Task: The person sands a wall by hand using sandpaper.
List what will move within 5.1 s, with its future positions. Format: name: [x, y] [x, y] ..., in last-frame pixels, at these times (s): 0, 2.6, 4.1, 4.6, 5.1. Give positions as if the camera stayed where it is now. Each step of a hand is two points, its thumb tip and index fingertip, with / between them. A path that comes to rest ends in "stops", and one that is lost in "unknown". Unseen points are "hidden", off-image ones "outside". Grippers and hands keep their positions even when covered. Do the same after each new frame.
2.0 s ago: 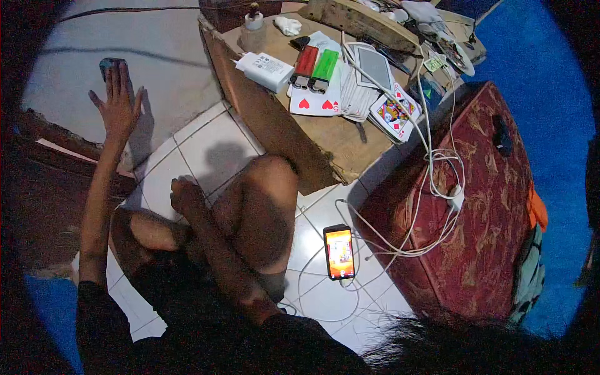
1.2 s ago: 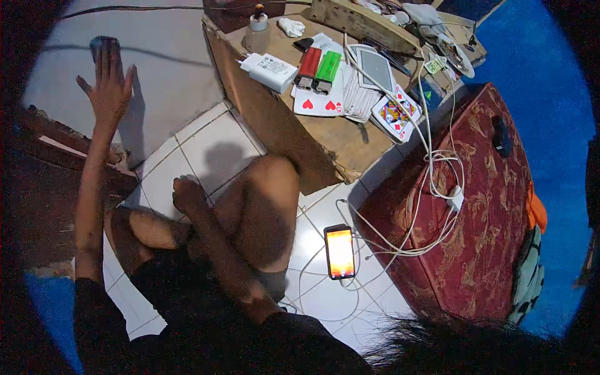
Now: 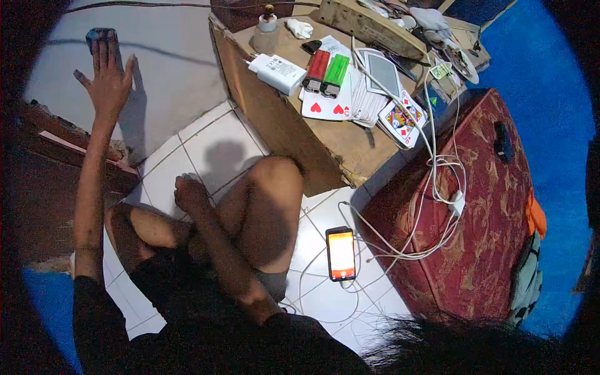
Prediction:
folded blue-gray sandpaper: [101, 39] [125, 65] [110, 46] [98, 39] [104, 38]
left hand: [132, 56]/[114, 34] [130, 94]/[119, 70] [139, 62]/[121, 41] [130, 57]/[109, 37] [126, 63]/[114, 40]
right hand: [177, 191]/[180, 184] [177, 196]/[179, 191] [188, 191]/[190, 186] [185, 193]/[188, 188] [190, 190]/[193, 185]

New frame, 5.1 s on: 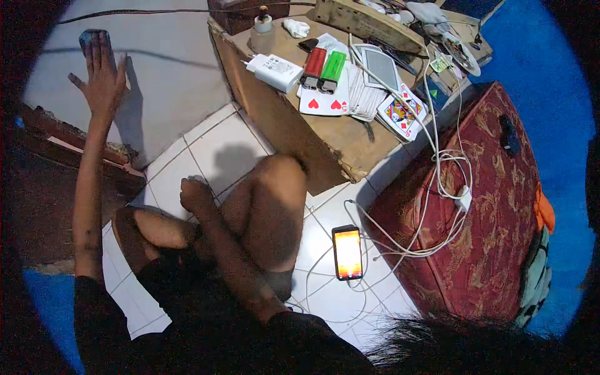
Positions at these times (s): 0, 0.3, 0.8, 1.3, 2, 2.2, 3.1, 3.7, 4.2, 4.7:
folded blue-gray sandpaper: [94, 40] [95, 67] [100, 76] [99, 46] [102, 55] [86, 41] [106, 55] [109, 58] [116, 64] [94, 59]
left hand: [116, 66]/[104, 42] [122, 84]/[105, 62] [125, 88]/[106, 67] [127, 63]/[106, 42] [121, 81]/[111, 56] [114, 56]/[96, 33] [132, 74]/[118, 51] [133, 79]/[121, 55] [142, 86]/[127, 62] [123, 73]/[102, 52]
right hand: [182, 192]/[186, 187] [168, 197]/[171, 191] [167, 199]/[170, 194] [173, 193]/[177, 188] [169, 193]/[173, 188] [165, 195]/[169, 189] [170, 194]/[173, 187] stops

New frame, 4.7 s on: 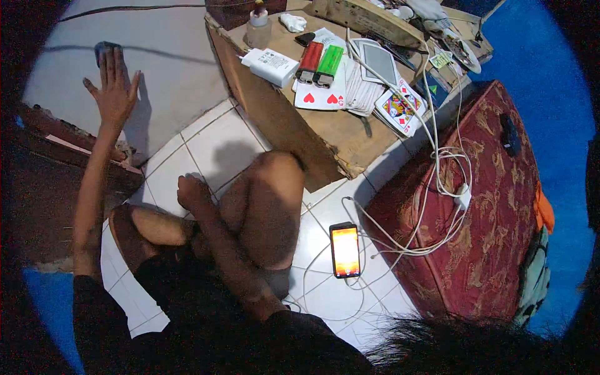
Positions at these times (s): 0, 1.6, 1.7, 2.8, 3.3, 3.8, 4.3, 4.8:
folded blue-gray sandpaper: [108, 53] [121, 49] [130, 52] [118, 65] [97, 57] [102, 60] [107, 63] [106, 43]
left hand: [137, 67]/[116, 46] [138, 64]/[119, 41] [143, 73]/[126, 49] [142, 87]/[124, 65] [132, 75]/[108, 54] unknown
right hand: [180, 191]/[183, 186] [178, 192]/[182, 187] [178, 192]/[182, 187] [182, 187]/[185, 182] [184, 188]/[188, 183] [172, 194]/[175, 185] [191, 291]/[182, 247] [171, 198]/[170, 186]

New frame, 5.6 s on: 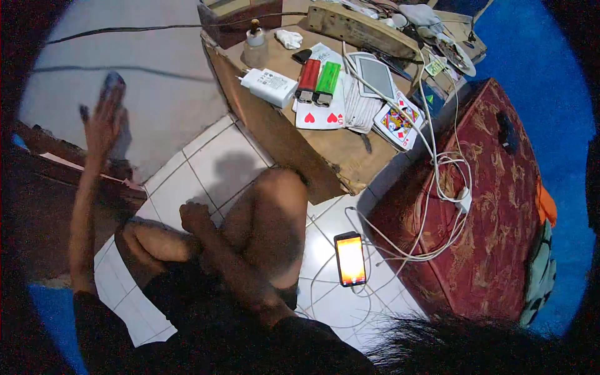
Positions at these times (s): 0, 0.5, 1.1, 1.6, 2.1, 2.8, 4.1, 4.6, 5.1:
folded blue-gray sandpaper: [113, 83] [100, 95] [124, 158] [98, 88] [101, 74] [75, 102] [124, 129] [108, 105] [72, 119]
left hand: [118, 111]/[120, 85] [103, 114]/[103, 98] [125, 163]/[122, 149] [137, 203]/[134, 186] [89, 121]/[92, 86] [82, 126]/[88, 94] [146, 219]/[146, 189] [108, 171]/[110, 137] [101, 146]/[103, 112]
right hand: [189, 215]/[191, 213] [185, 217]/[186, 214] [136, 167]/[129, 146] [86, 123]/[86, 89] [86, 132]/[90, 89] [81, 144]/[89, 102] [116, 157]/[112, 128] [101, 141]/[103, 105] [137, 208]/[129, 127]

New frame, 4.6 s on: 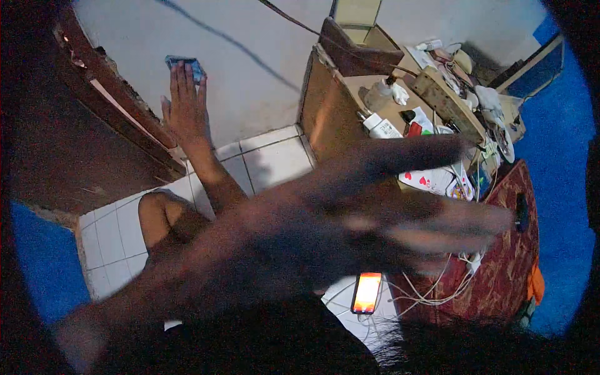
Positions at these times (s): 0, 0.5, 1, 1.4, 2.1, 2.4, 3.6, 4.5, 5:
folded blue-gray sandpaper: [185, 68] [189, 70] [179, 74] [182, 37] [191, 82] [184, 50] [190, 30] [200, 72] [205, 77]
left hand: [165, 137]/[176, 103] [163, 107]/[177, 73] [162, 113]/[175, 84] [178, 216]/[177, 198] [151, 231]/[139, 226] [147, 231]/[135, 227] [149, 231]/[137, 227] [152, 230]/[142, 226] [152, 227]/[141, 224]
right hand: [164, 102]/[179, 66] [243, 203]/[261, 117] [159, 139]/[158, 92] [162, 82]/[179, 45] [169, 111]/[188, 80] [155, 88]/[178, 56] [157, 73]/[178, 37] [177, 103]/[190, 72] [174, 105]/[189, 74]

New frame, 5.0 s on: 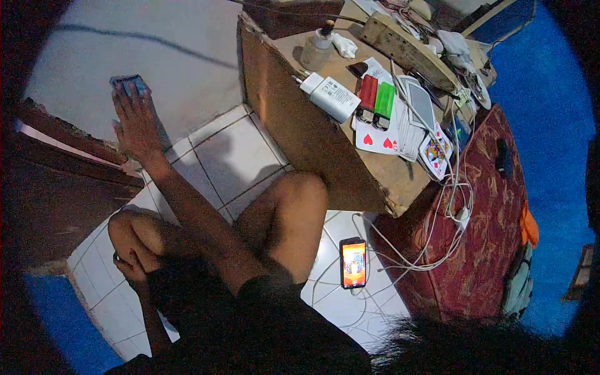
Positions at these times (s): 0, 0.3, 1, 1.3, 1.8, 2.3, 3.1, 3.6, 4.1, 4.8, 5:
folded blue-gray sandpaper: [128, 86] [105, 47] [121, 74] [108, 51] [112, 53] [107, 45] [155, 172] [126, 144] [79, 101] [81, 109] [90, 104]
small white object: hidden hidden hidden hidden hidden hidden [147, 185] [177, 163] [167, 173] [165, 172] [174, 170]
left hand: [127, 253]/[117, 253] [126, 256]/[116, 255] [127, 255]/[115, 255] [127, 255]/[115, 255] [127, 255]/[115, 255] [127, 256]/[116, 256] [141, 182]/[142, 178] [124, 143]/[118, 137] [97, 99]/[73, 89] [91, 106]/[75, 95] [110, 106]/[90, 98]
right hand: [106, 127]/[113, 89] [87, 100]/[101, 55] [102, 123]/[111, 81] [91, 105]/[102, 59] [94, 105]/[104, 61] [93, 96]/[103, 52] [160, 176]/[162, 150] [173, 164]/[180, 153] [159, 168]/[164, 171] [157, 168]/[162, 173] [168, 163]/[172, 168]

